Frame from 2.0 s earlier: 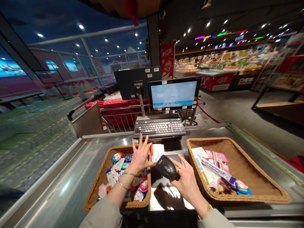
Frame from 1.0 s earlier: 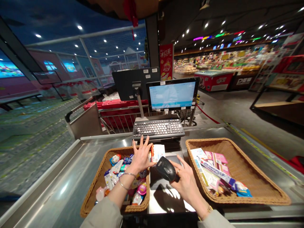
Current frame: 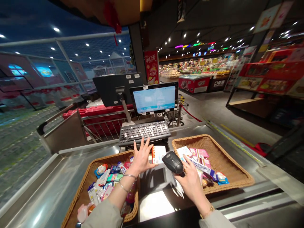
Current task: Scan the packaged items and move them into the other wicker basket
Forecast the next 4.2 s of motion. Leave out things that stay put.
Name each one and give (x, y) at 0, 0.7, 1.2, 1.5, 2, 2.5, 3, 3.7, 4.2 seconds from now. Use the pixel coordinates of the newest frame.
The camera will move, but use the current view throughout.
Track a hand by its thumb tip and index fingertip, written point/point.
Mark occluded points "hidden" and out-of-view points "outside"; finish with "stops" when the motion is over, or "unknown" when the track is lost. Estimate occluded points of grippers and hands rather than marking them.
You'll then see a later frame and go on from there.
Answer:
black handheld barcode scanner: (173, 163) (197, 160) (213, 160) (221, 162) (231, 165) (216, 159) (184, 152) (155, 158) (151, 162)
small white and orange box: (160, 155) (178, 155) (189, 155) (195, 157) (211, 156) (205, 163) stops
right hand: (177, 173)/(172, 167) (197, 168)/(197, 162) (212, 167)/(212, 164) (219, 167)/(220, 164) (227, 168)/(227, 166) (214, 164)/(214, 160) (183, 158)/(183, 155) (156, 165)/(157, 162) (151, 170)/(153, 167)

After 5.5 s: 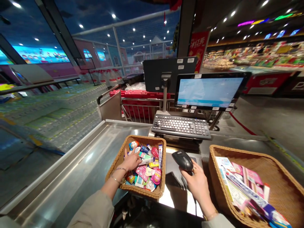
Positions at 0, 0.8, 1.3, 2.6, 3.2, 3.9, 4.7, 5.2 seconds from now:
black handheld barcode scanner: (183, 161) (185, 162) (186, 160) (190, 163) (193, 164) (204, 164) (240, 173) (269, 184)
slim white and blue candy pack: hidden hidden (145, 157) (174, 146) (177, 146) (186, 146) (209, 154) (224, 168)
left hand: (140, 160)/(139, 164) (144, 164)/(145, 161) (142, 158)/(143, 159) (170, 149)/(170, 148) (173, 148)/(173, 147) (182, 148)/(182, 147) (205, 153)/(206, 151) (221, 161)/(221, 160)
right hand: (182, 168)/(182, 166) (185, 169)/(184, 167) (187, 168)/(186, 165) (192, 173)/(189, 167) (196, 175)/(192, 168) (206, 175)/(202, 168) (240, 184)/(238, 176) (266, 192)/(264, 186)

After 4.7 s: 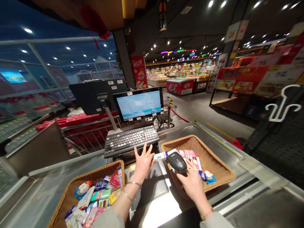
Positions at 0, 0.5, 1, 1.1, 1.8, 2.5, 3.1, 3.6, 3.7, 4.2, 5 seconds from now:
black handheld barcode scanner: (177, 162) (192, 160) (206, 160) (209, 161) (206, 160) (172, 161) (151, 166) (146, 168) (146, 168) (147, 167) (147, 169)
slim white and blue candy pack: (161, 156) (174, 162) (183, 166) (184, 166) (184, 157) stops
left hand: (154, 158)/(155, 156) (167, 159)/(168, 157) (176, 159)/(177, 158) (178, 159)/(180, 158) (175, 160)/(176, 149) (146, 170)/(146, 159) (119, 184)/(119, 172) (116, 187)/(109, 177) (117, 187)/(109, 177) (120, 187)/(113, 176) (120, 185)/(113, 176)
right hand: (178, 172)/(177, 165) (192, 167)/(192, 163) (205, 166)/(205, 164) (207, 166)/(207, 164) (204, 165)/(204, 164) (170, 167)/(172, 165) (150, 173)/(153, 171) (145, 175)/(148, 172) (145, 175)/(148, 172) (146, 173)/(149, 171) (146, 176)/(149, 172)

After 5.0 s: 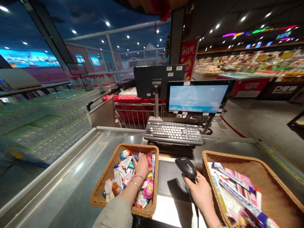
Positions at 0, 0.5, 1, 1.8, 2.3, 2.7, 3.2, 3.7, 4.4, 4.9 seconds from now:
black handheld barcode scanner: (186, 168) (182, 169) (176, 169) (174, 172) (175, 172) (177, 173) (187, 172) (208, 176) (246, 187) (283, 204)
round red-pink tin: (149, 161) (142, 161) (146, 159) (154, 159) (156, 158) (159, 158) (166, 157) (181, 159) (202, 165) (219, 174)
left hand: (151, 166)/(147, 155) (145, 166)/(139, 155) (148, 166)/(141, 152) (155, 168)/(149, 150) (156, 165)/(151, 149) (157, 164)/(153, 149) (165, 164)/(161, 148) (180, 167)/(175, 148) (200, 172)/(198, 152) (220, 184)/(217, 160)
right hand: (185, 175)/(186, 172) (182, 177)/(183, 173) (176, 179)/(175, 174) (175, 183)/(173, 177) (177, 184)/(174, 177) (179, 184)/(176, 177) (188, 182)/(186, 175) (208, 187)/(207, 179) (243, 196)/(244, 191) (275, 208)/(273, 209)

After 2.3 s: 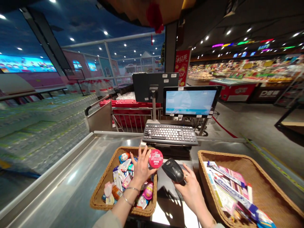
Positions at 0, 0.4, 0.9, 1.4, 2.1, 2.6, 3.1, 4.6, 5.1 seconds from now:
black handheld barcode scanner: (173, 170) (175, 171) (184, 169) (203, 172) (236, 180) (267, 193) (292, 205) (208, 166) (185, 163)
round red-pink tin: (155, 158) (157, 158) (165, 157) (178, 158) (197, 163) (214, 171) (226, 182) (253, 206) (253, 206)
left hand: (155, 166)/(150, 150) (156, 165)/(152, 150) (164, 164)/(159, 148) (178, 166)/(173, 148) (196, 170)/(194, 150) (215, 180)/(211, 157) (225, 190)/(228, 169) (179, 165)/(175, 149) (159, 168)/(153, 154)
right hand: (175, 181)/(172, 175) (177, 181)/(174, 175) (185, 179)/(183, 173) (203, 182)/(203, 175) (234, 188)/(235, 184) (261, 197)/(260, 199) (283, 207)/(284, 211) (205, 170)/(207, 170) (183, 170)/(184, 169)

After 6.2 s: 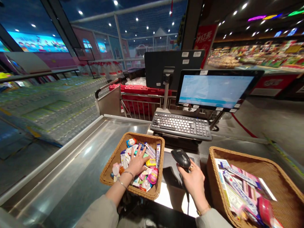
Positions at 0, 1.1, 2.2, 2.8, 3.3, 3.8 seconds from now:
black handheld barcode scanner: (181, 159) (184, 161) (181, 162) (180, 165) (182, 166) (197, 165)
small yellow candy pack: (151, 163) (151, 161) (161, 147) (167, 147) (170, 147) (177, 148)
left hand: (147, 168)/(150, 158) (148, 162)/(150, 162) (154, 151)/(157, 147) (161, 150)/(164, 147) (163, 150)/(166, 148) (170, 151)/(173, 148)
right hand: (179, 165)/(180, 165) (183, 168)/(184, 168) (180, 171)/(179, 167) (182, 177)/(179, 173) (184, 178)/(181, 175) (196, 176)/(195, 170)

